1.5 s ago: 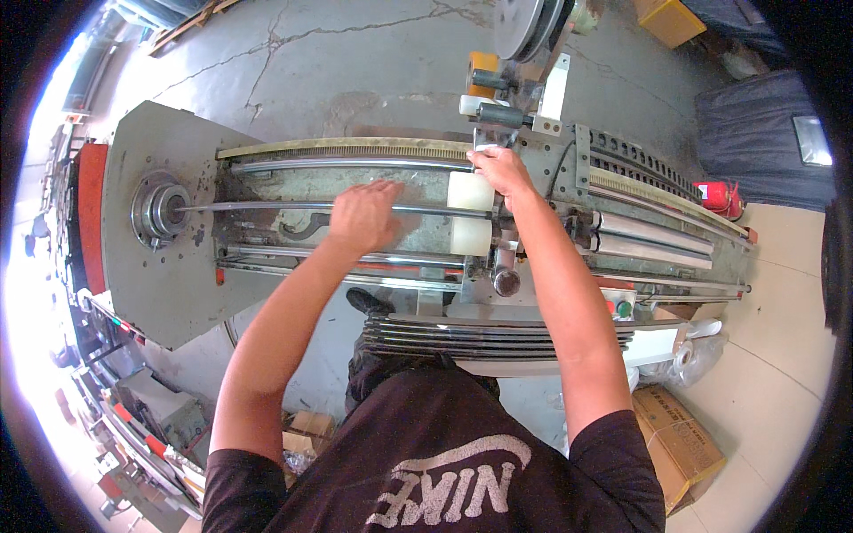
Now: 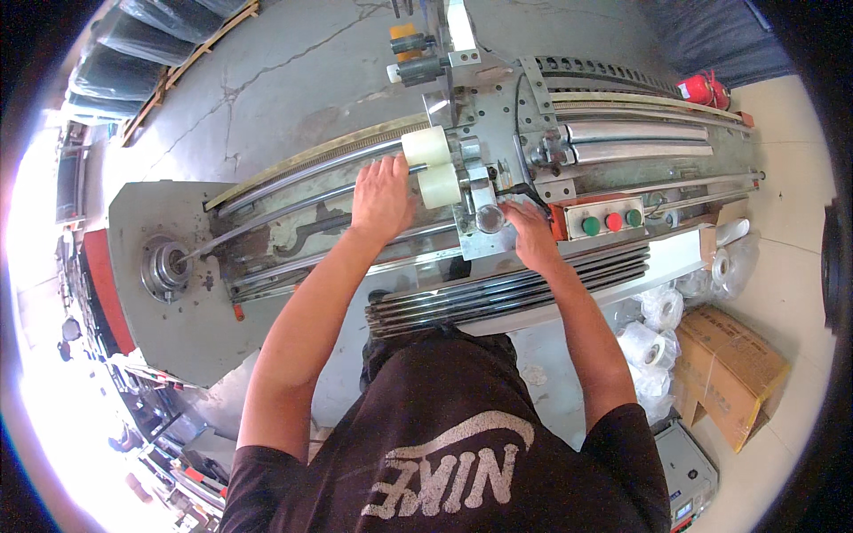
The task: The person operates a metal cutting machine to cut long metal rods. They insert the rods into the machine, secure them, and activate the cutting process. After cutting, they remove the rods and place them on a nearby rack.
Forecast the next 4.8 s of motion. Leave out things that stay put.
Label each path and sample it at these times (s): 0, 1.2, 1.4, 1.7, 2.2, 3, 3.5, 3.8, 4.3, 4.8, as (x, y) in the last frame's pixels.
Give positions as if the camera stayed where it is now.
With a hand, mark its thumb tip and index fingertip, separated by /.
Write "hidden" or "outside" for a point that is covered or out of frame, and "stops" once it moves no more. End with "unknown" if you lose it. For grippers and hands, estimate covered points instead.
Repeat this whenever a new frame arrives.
long dark metal rod: (371, 184) (362, 185) (363, 182) (358, 180) (357, 186) (337, 189) (334, 190) (331, 195) (339, 191) (360, 182)
left hand: (411, 201)/(401, 161) (415, 166)/(394, 125) (412, 164)/(395, 129) (414, 157)/(400, 153) (412, 162)/(410, 166) (410, 158)/(401, 157) (412, 159)/(399, 160) (413, 163)/(398, 164) (420, 166)/(418, 167) (410, 168)/(403, 167)
right hand: (518, 229)/(502, 208) (521, 242)/(527, 229) (488, 230)/(495, 212) (435, 200)/(444, 187) (419, 180)/(432, 173) (446, 149)/(441, 156) (443, 139)/(436, 145) (443, 167)/(436, 171) (426, 179)/(424, 186) (463, 297)/(457, 286)

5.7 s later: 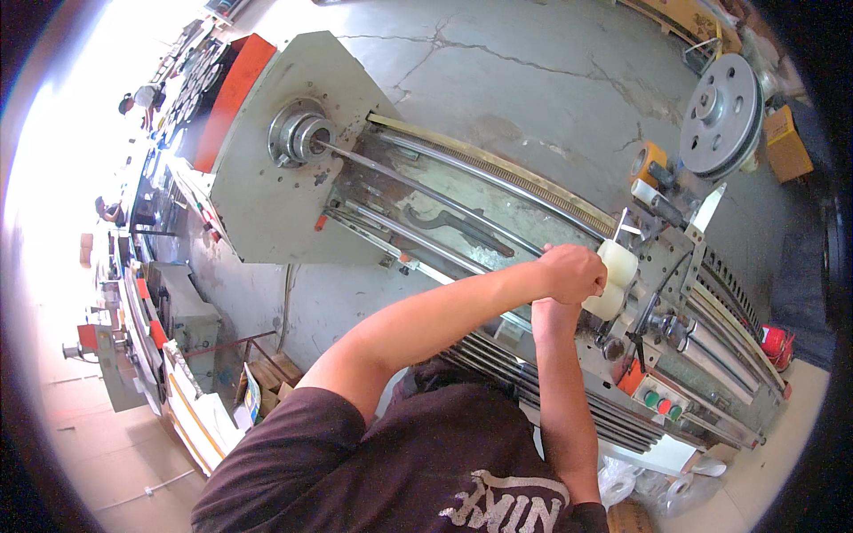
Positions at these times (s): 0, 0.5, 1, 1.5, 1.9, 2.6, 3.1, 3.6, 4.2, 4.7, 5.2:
long dark metal rod: (513, 239) (536, 232) (543, 409) (529, 404) hidden hidden hidden hidden hidden hidden hidden
bundle of dark metal rods: (536, 386) (536, 386) (536, 386) (536, 386) (536, 386) (536, 386) (536, 386) (536, 386) (536, 386) (536, 386) (546, 369)
left hand: (594, 295)/(595, 279) (395, 178)/(387, 171) (437, 354)/(433, 332) (457, 344)/(452, 333) (470, 344)/(454, 334) (311, 354)/(314, 353) (341, 403)/(349, 406) (288, 358)/(294, 360) (283, 315)/(288, 309) (412, 307)/(422, 284) (453, 331)/(460, 321)
right hand: (563, 266)/(561, 248) (635, 282)/(628, 277) (643, 444)/(634, 443) (627, 434)/(625, 436) (524, 399)/(526, 395) (356, 358)/(360, 347) (269, 333)/(269, 328) (255, 310)/(257, 306) (355, 356)/(354, 351) (441, 334)/(439, 328) (431, 325)/(433, 317)

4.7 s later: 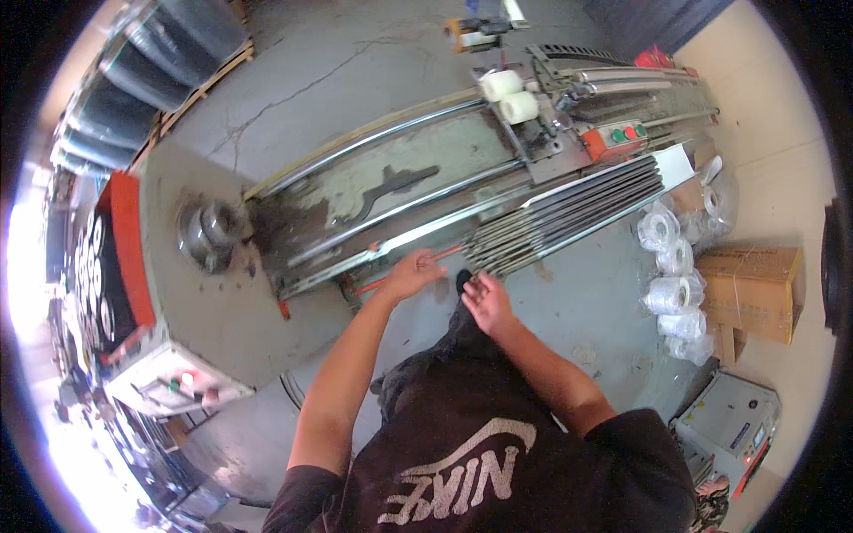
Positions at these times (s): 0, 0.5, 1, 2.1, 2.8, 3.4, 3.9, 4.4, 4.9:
bundle of dark metal rods: (570, 211) (577, 208) (588, 209) (615, 190) (590, 226) (475, 288) (231, 470) (177, 472) (160, 457)
left hand: (442, 273)/(428, 255) (489, 256)/(483, 253) (497, 272)/(484, 272) (495, 273)/(488, 271) (450, 344)/(445, 322) (417, 437)/(407, 407) (363, 513)/(348, 497) (284, 511)/(282, 501) (237, 516)/(239, 504)
right hand: (482, 277)/(474, 277) (469, 274)/(463, 270) (456, 297)/(458, 302) (628, 205)/(603, 181) (616, 234)/(608, 210) (540, 206)/(499, 164) (183, 447)/(172, 429) (169, 462)/(176, 467) (157, 445)/(160, 446)

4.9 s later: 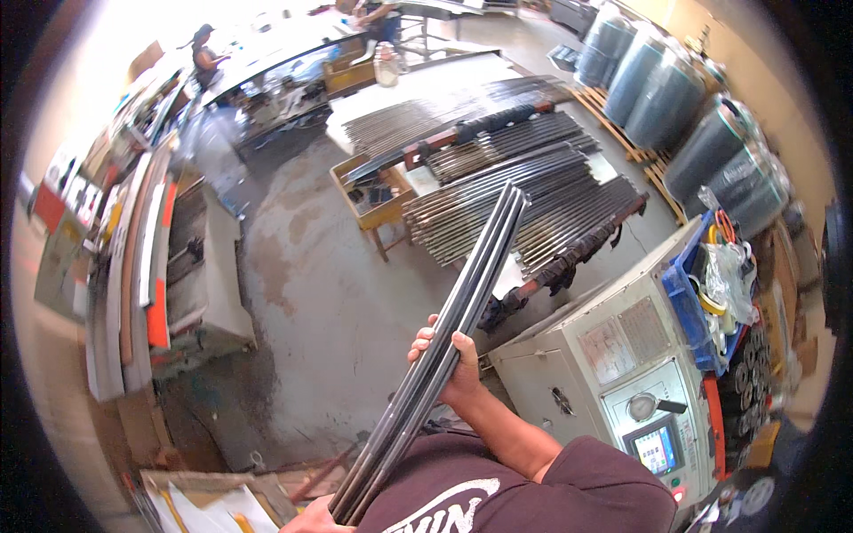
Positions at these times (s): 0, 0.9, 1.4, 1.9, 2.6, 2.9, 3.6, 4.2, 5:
bundle of dark metal rods: (437, 353) (556, 212) (579, 216) (575, 223) (573, 218) stops
left hand: (363, 529)/(358, 494) (468, 269)/(470, 277) (526, 258)/(528, 268) (521, 268)/(520, 273) (510, 260)/(497, 250) (500, 258)/(494, 248) (451, 194)/(484, 219) (428, 253)/(441, 286) (521, 427)/(510, 429)
right hand: (454, 335)/(432, 319) (570, 200)/(563, 201) (593, 204)/(587, 207) (568, 215)/(600, 221) (563, 213)/(582, 210) (562, 209)/(575, 205) (450, 237)/(467, 215) (541, 315)/(536, 283) (468, 483)/(469, 479)

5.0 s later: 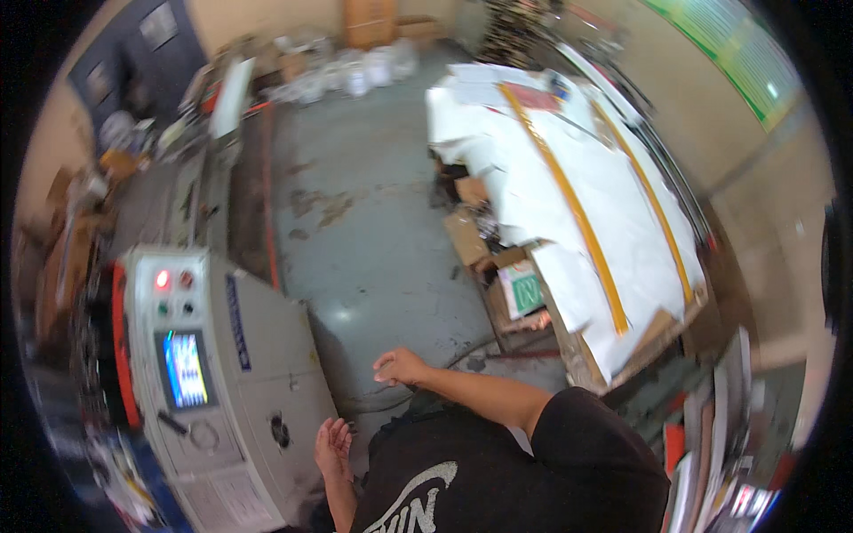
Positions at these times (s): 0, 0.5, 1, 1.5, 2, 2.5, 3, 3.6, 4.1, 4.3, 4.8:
left hand: (319, 427)/(330, 420) (319, 388)/(324, 387) (348, 403)/(351, 403) (372, 464)/(380, 466) (441, 484)/(446, 483) (515, 507)/(515, 505) (566, 506)/(565, 502) (579, 520)/(578, 518) outside outside outside
right hand: (377, 372)/(376, 370) (462, 444)/(465, 443) (476, 419)/(484, 416) (443, 357)/(441, 350) (443, 352)/(441, 351) (436, 423)/(422, 420) outside outside outside outside outside

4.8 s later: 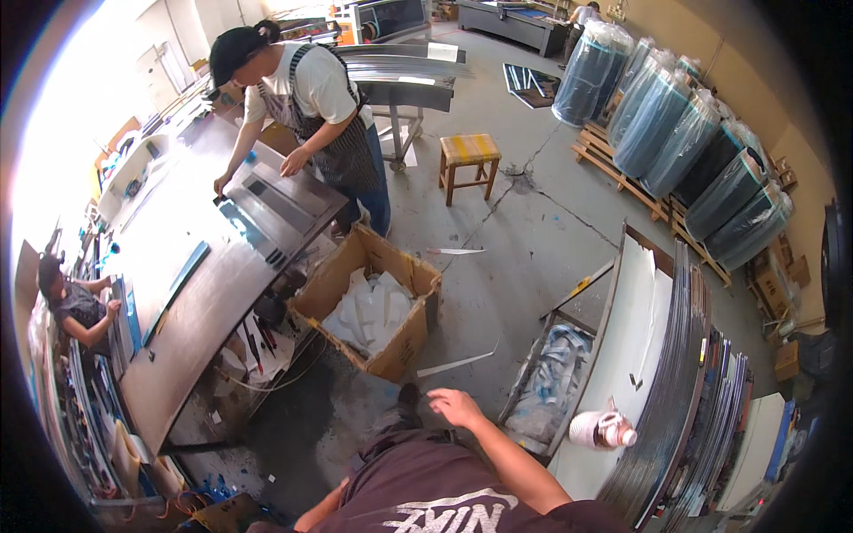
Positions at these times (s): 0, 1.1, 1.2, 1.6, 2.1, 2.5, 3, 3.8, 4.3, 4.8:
left hand: (358, 472)/(359, 475) (508, 214)/(501, 221) (505, 197)/(499, 203) (536, 159)/(535, 160) (655, 181)/(648, 184) (700, 206)/(695, 210) (731, 247)/(728, 247) (758, 298)/(755, 296) (776, 334)/(773, 334) (784, 355)/(781, 354)
right hand: (436, 401)/(430, 394) (590, 206)/(590, 206) (588, 202)/(588, 204) (604, 195)/(602, 199) (673, 199)/(673, 202) (693, 264)/(690, 267) (678, 283)/(677, 286) (749, 346)/(745, 346) (766, 374)/(765, 378) (775, 391)/(773, 393)

